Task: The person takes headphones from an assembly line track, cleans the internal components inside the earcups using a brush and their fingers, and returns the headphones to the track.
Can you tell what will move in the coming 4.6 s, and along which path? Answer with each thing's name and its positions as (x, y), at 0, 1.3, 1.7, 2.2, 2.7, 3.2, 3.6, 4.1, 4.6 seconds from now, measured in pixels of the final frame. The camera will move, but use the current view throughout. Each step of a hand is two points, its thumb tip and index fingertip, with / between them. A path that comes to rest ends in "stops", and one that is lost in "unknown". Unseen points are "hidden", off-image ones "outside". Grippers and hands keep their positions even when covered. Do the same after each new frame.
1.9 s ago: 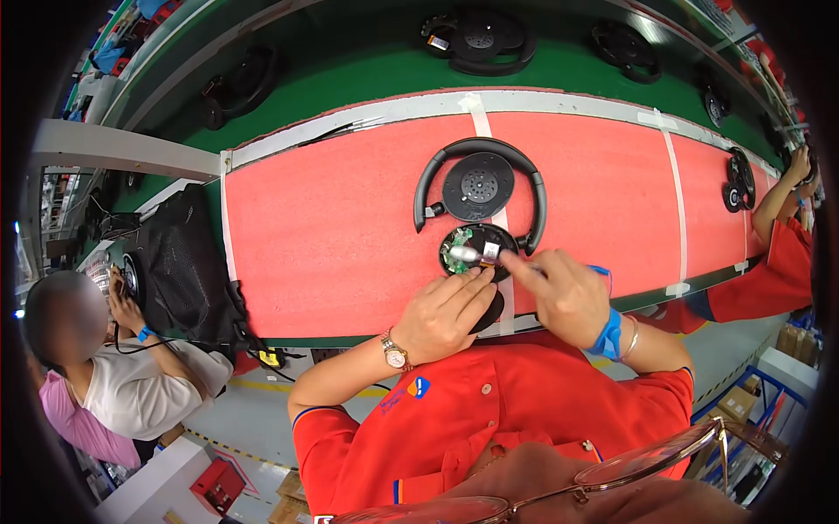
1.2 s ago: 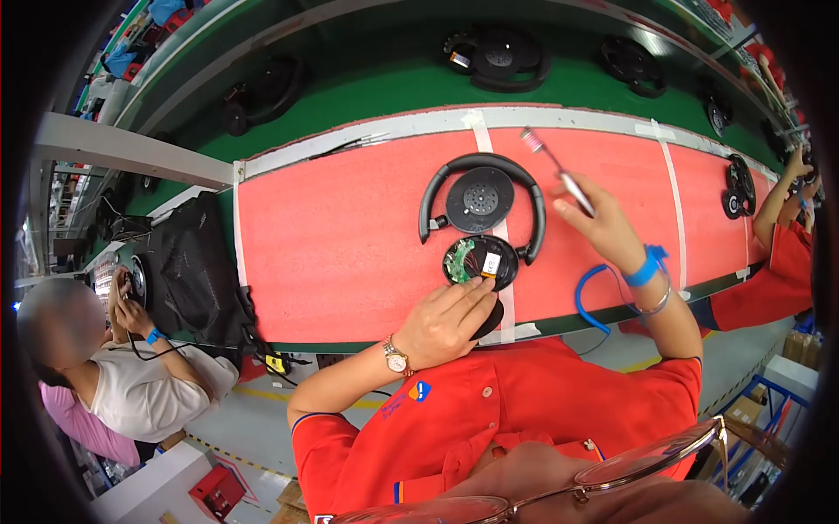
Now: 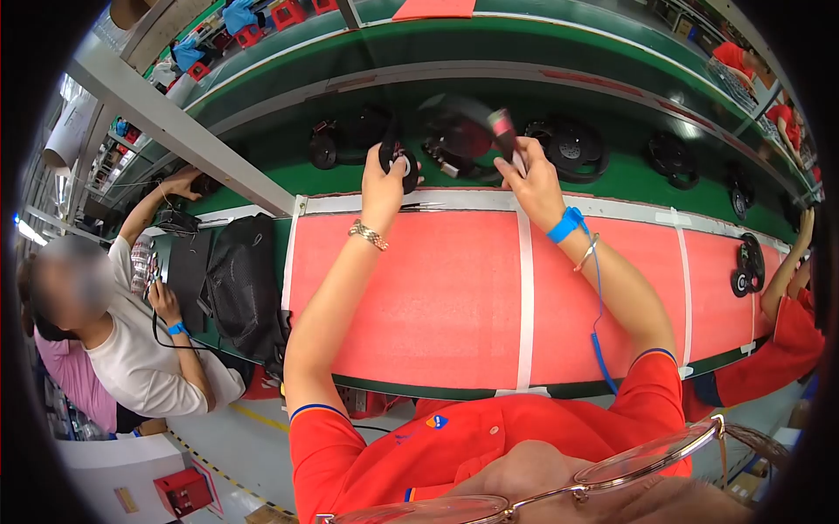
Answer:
purple and white toothbrush: (510, 147) (531, 166) (516, 146) (511, 182) (568, 218) (514, 303) (544, 307) (530, 316) (524, 335)
black headphones with open earcup: (455, 139) (480, 147) (470, 138) (519, 124) stops
black headphones with open earcup: (346, 138) (379, 131) (371, 113) (414, 163) (527, 280) stops
left hand: (404, 159)/(401, 144) (342, 153)/(349, 135) (333, 128)/(332, 114) (357, 188)/(357, 177) (478, 372)/(494, 352) (494, 376)/(509, 357) (511, 376)/(524, 364) stops
right hand: (497, 165)/(505, 148) (514, 157)/(518, 165) (497, 144)/(499, 151) (497, 168)/(486, 181) (568, 243)/(563, 226) (543, 315)/(526, 293) (574, 309)/(555, 298) (561, 335)/(534, 318) (561, 349)/(534, 326)

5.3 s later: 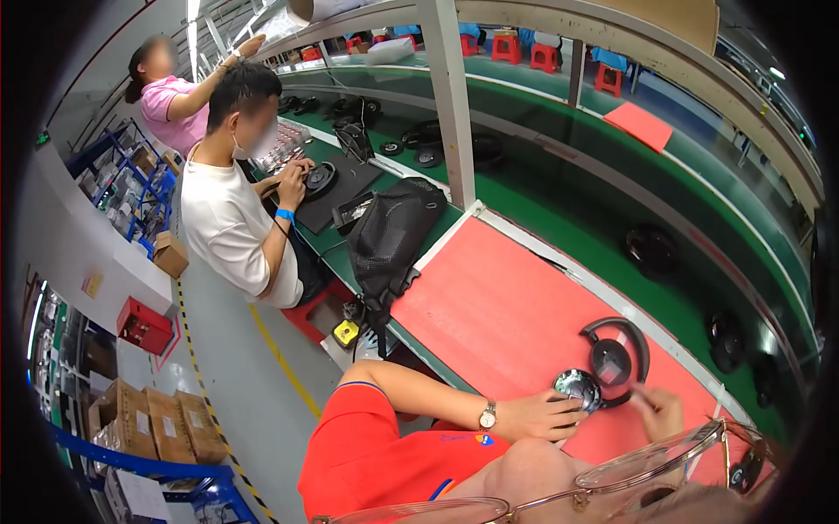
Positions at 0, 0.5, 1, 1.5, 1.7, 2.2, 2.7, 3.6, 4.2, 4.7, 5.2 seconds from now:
purple and white toothbrush: (629, 386) (650, 335) (672, 255) (643, 229) (620, 247) (617, 253) (623, 255) (665, 242) (669, 353) (626, 359) (593, 400)
black headphones with open earcup: (607, 365) (605, 367) (614, 251) (604, 222) (592, 225) (590, 226) (589, 227) (625, 240) (662, 256) stops
black headphones with open earcup: (485, 151) (485, 151) (485, 151) (485, 151) (485, 151) (485, 151) (517, 161) (649, 224) (629, 353) (605, 354) (603, 355)
left hand: (547, 442)/(574, 427) (543, 446)/(569, 434) (570, 266)/(575, 238) (576, 214)/(562, 187) (591, 213)/(573, 185) (595, 219)/(585, 194) (515, 191)/(510, 178) (592, 291)/(579, 253) (539, 406)/(554, 375) (557, 424)/(567, 408) (562, 420)/(571, 406)
right hand: (631, 405)/(632, 387) (637, 362)/(638, 353) (643, 281)/(652, 266) (623, 228)/(625, 241) (612, 231)/(610, 243) (606, 251)/(606, 255) (614, 257)/(623, 247) (639, 249)/(641, 246) (651, 373)/(643, 375) (634, 371)/(636, 351) (607, 421)/(604, 392)

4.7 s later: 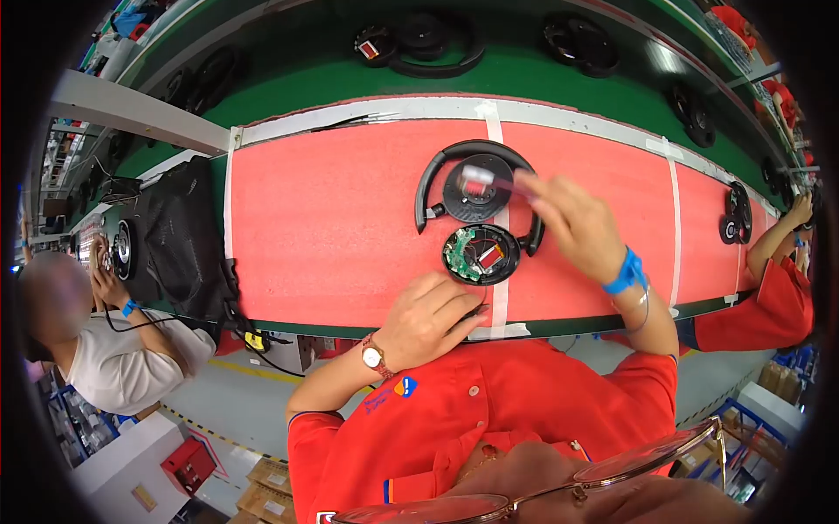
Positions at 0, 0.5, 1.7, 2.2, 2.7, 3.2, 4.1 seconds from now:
purple and white toothbrush: (518, 190) (506, 260) (549, 200) (537, 122) (391, 53) (422, 34) (412, 35)
black headphones with open earcup: (478, 210) (478, 205) (479, 205) (466, 195) (332, 76) (339, 40) (341, 36)
left hand: (479, 318)/(476, 298) (482, 307)/(480, 290) (482, 304)/(480, 289) (451, 283)/(444, 266) (296, 99)/(293, 94) (308, 54)/(302, 46) (254, 94)/(231, 93)
right hand: (539, 202)/(527, 172) (542, 273)/(515, 246) (564, 224)/(556, 190) (521, 159)/(518, 160) (396, 85)/(395, 63) (393, 27)/(393, 40) (390, 39)/(396, 28)

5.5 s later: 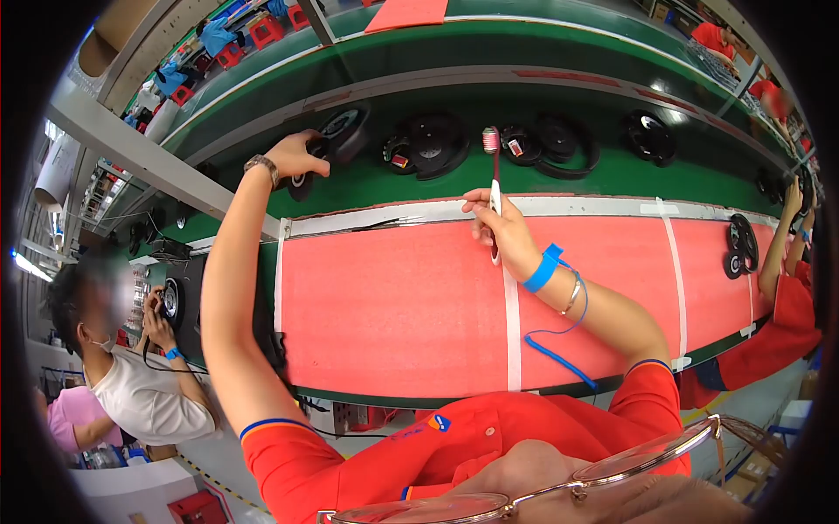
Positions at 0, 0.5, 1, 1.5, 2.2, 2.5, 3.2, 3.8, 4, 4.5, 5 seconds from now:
purple and white toothbrush: (496, 194) (535, 253) (526, 242) (523, 327) (529, 320) (539, 318) (519, 174) (459, 140) (470, 180) (490, 192) (494, 186)
black headphones with open earcup: (330, 141) (474, 284) (497, 288) (499, 287) (501, 286) (502, 287) (450, 236) (396, 149) (407, 178) (430, 181) (432, 177)
black headphones with open earcup: (317, 159) (317, 159) (317, 159) (317, 159) (317, 159) (317, 159) (317, 159) (317, 159) (317, 159) (340, 145) (355, 141)
left hand: (324, 175)/(322, 141) (444, 346)/(449, 290) (446, 366)/(440, 329) (504, 386)/(514, 351) (509, 387)/(518, 351) (510, 388)/(519, 352) (441, 318)/(422, 274) (385, 186)/(350, 162) (423, 195)/(391, 163) (345, 168)/(328, 138) (330, 164)/(332, 151)
right hand: (475, 204)/(466, 197) (521, 277)/(512, 278) (542, 260)/(538, 233) (558, 339)/(531, 318) (561, 347)/(533, 323) (575, 337)/(553, 313) (516, 219)/(506, 195) (446, 168)/(454, 159) (454, 189)/(446, 189) (471, 193)/(473, 199) (476, 189)/(479, 195)

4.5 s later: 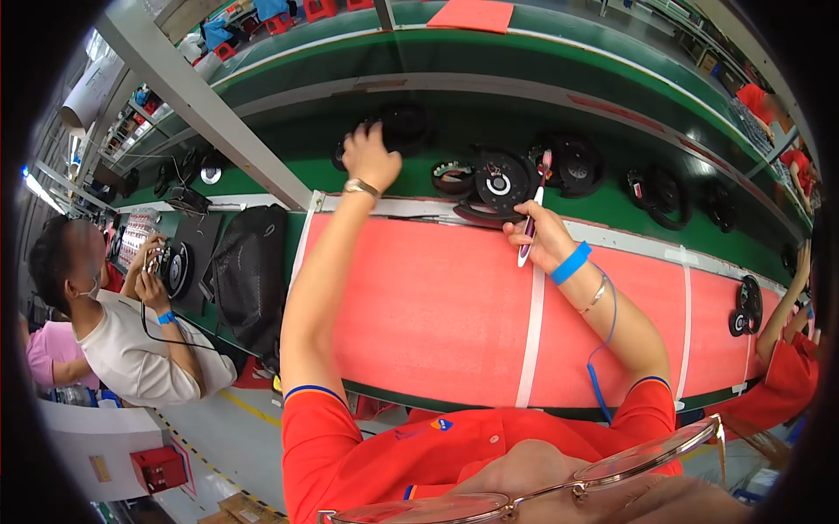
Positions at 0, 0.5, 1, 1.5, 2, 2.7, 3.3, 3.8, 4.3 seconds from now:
purple and white toothbrush: (535, 208) (538, 203) (457, 144) (532, 244) (557, 245) (506, 337) (515, 329) (529, 326) (568, 294)
black headphones with open earcup: (489, 185) (488, 182) (408, 137) (471, 142) stops
black headphones with open earcup: (392, 130) (406, 130) (363, 82) (458, 247) (515, 299) stops
left hand: (392, 154)/(381, 121) (376, 147)/(380, 135) (335, 97)/(334, 87) (415, 279)/(416, 265) (478, 384)/(490, 369) (488, 382)/(499, 369) (490, 385)/(497, 368) (492, 383)/(495, 372) (488, 386)/(492, 375)
right hand: (517, 205)/(517, 211) (521, 202)/(521, 209) (442, 138)/(446, 145) (512, 251)/(501, 240) (564, 270)/(562, 244) (541, 358)/(518, 331) (546, 354)/(523, 328) (555, 353)/(533, 324) (574, 315)/(575, 288)

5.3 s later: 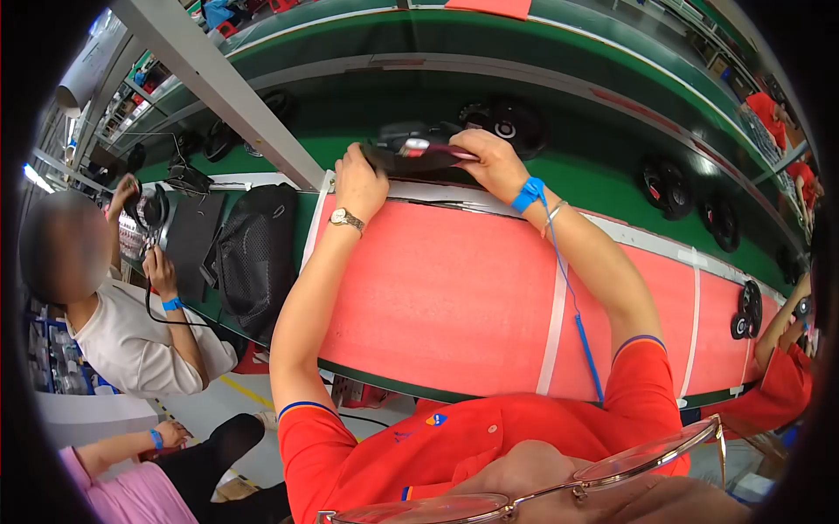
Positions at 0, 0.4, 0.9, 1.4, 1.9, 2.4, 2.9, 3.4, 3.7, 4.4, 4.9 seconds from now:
purple and white toothbrush: (448, 151) (478, 118) (437, 119) (583, 226) (620, 281) (563, 305) (558, 310) (573, 312) (564, 317) stops
black headphones with open earcup: (413, 151) (430, 115) (396, 115) (403, 110) (408, 114) stops
black headphones with open earcup: (273, 107) (273, 107) (273, 107) (273, 107) (273, 107) (273, 107) (273, 107) (273, 107) (273, 107) (273, 107) (328, 108)
left hand: (378, 170)/(359, 147) (394, 121)/(374, 103) (418, 99)/(401, 93) (434, 118)/(412, 90) (458, 235)/(448, 201) (450, 227)/(448, 206) (446, 223)/(443, 193) (453, 229)/(457, 204) (451, 228)/(454, 206) (437, 199)/(423, 168) (335, 131)/(318, 119)
right hand: (454, 163)/(451, 144) (451, 117)/(453, 125) (423, 115)/(419, 116) (568, 236)/(554, 226) (606, 292)/(599, 287) (578, 328)/(577, 313) (578, 331)/(575, 314) (585, 333)/(585, 311) (576, 335)/(572, 318) (580, 333)/(577, 318) (580, 329)/(578, 316)

